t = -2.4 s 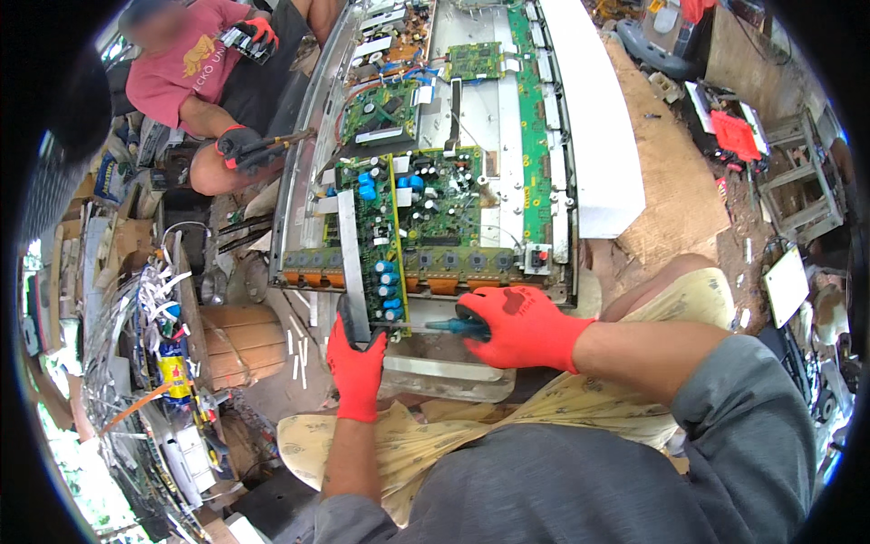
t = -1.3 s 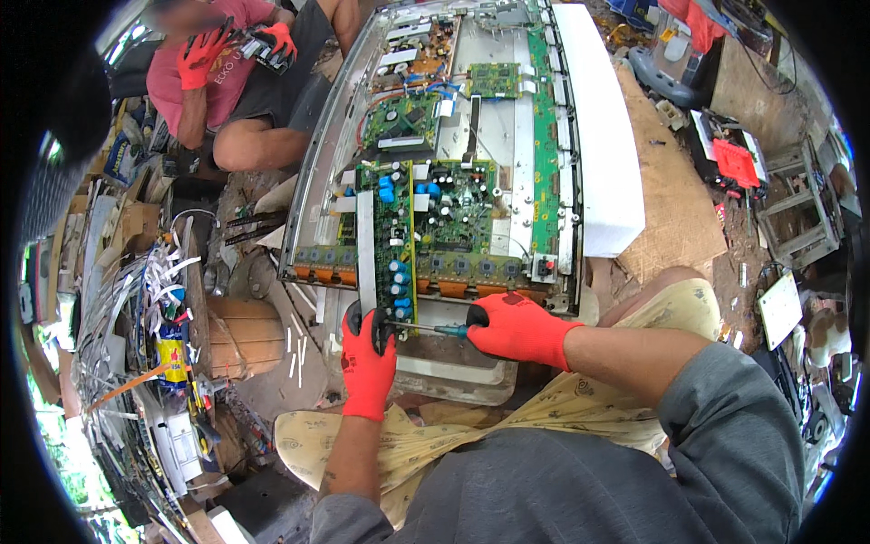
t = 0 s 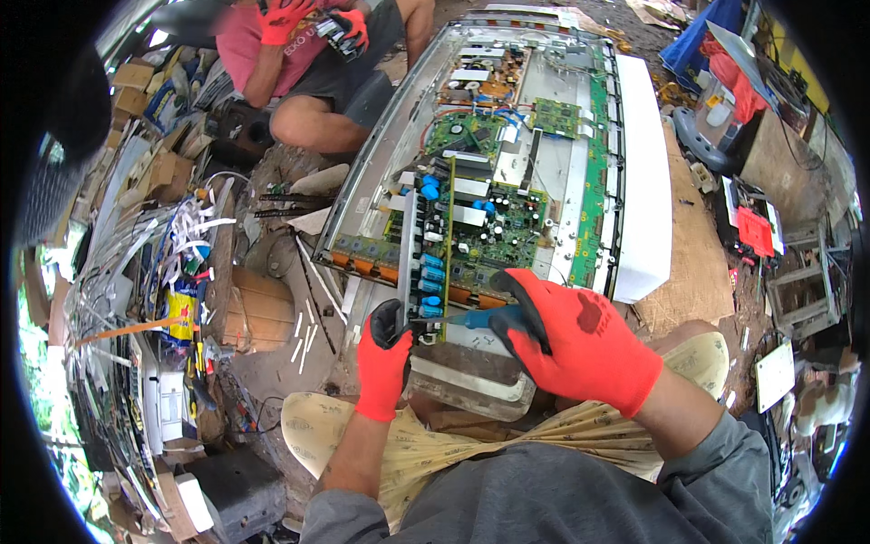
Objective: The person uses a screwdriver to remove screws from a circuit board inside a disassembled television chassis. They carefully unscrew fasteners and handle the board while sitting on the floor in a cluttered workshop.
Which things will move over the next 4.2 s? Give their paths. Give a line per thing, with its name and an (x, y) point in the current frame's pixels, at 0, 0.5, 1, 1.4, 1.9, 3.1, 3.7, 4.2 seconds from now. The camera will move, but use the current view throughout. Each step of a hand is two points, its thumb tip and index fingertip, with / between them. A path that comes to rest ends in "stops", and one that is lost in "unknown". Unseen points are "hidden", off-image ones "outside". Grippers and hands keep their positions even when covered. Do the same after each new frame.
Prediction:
blue-handled screwdriver: (478, 318) (484, 316) (483, 311) (484, 307) (488, 303) (499, 300) (481, 321) (469, 336)
left hand: (409, 332)/(395, 303) (418, 333)/(401, 303) (424, 333)/(406, 302) (427, 334)/(409, 303) (429, 332)/(410, 302) (432, 329)/(415, 297) (422, 334)/(418, 304) (409, 326)/(399, 302)
right hand: (519, 341)/(512, 292) (541, 347)/(524, 298) (536, 341)/(517, 286) (541, 326)/(522, 275) (547, 312)/(535, 262) (552, 309)/(539, 256) (532, 361)/(521, 294) (486, 360)/(485, 284)

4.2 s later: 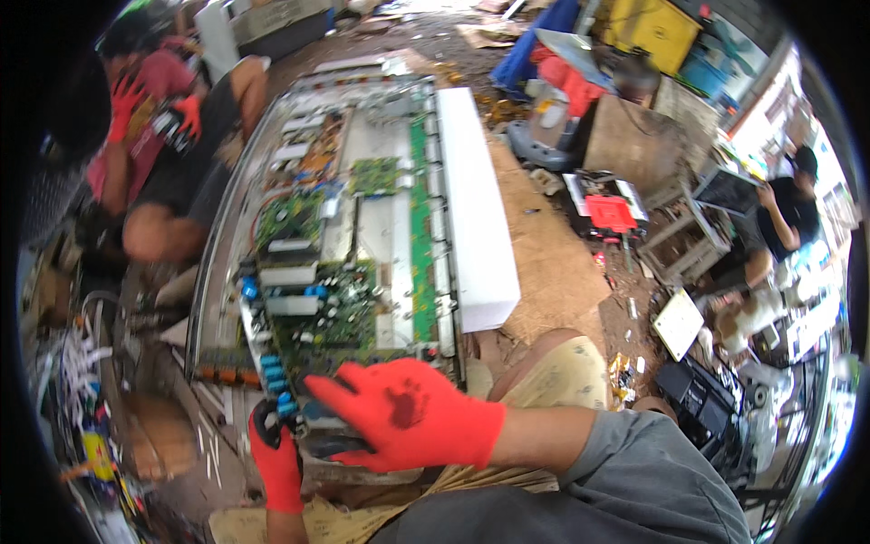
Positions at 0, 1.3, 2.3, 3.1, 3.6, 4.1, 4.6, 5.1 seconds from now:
green circuit board with blue capacitors and metal heatsink: (269, 351) (231, 325) (260, 353) (241, 339) (240, 335) (243, 338) (255, 355) (252, 355)
blue-handled screwdriver: (319, 432) hidden (274, 423) hidden hidden hidden hidden hidden
left hand: (286, 423)/(269, 403) (296, 397)/(288, 377) (306, 425)/(292, 397) (294, 416)/(292, 396) (292, 415)/(289, 397) (298, 416)/(284, 387) (292, 423)/(287, 403) (296, 424)/(284, 402)
right hand: (345, 448)/(317, 381) (263, 459)/(230, 424) (322, 448)/(253, 409) (300, 462)/(243, 422) (301, 459)/(242, 436) (309, 458)/(254, 435) (343, 406)/(292, 339) (316, 443)/(284, 420)

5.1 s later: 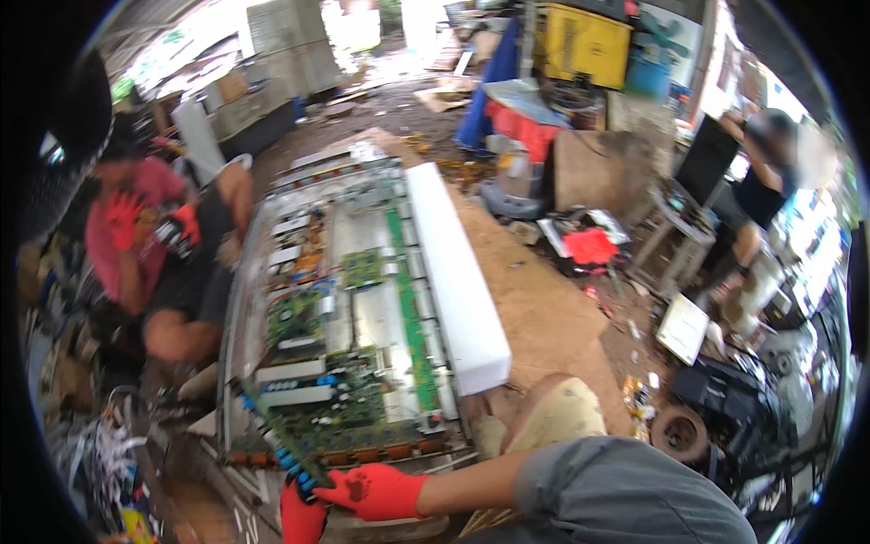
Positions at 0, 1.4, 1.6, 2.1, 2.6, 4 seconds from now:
green circuit board with blue capacitors and metal heatsink: (279, 439) (262, 411) stops
left hand: (326, 495)/(313, 477) (319, 491)/(298, 472) (319, 491)/(300, 473) (319, 488)/(290, 459) (314, 491)/(289, 466) (315, 490)/(294, 471)
right hand: (345, 508)/(314, 490) (328, 501)/(320, 492) stops

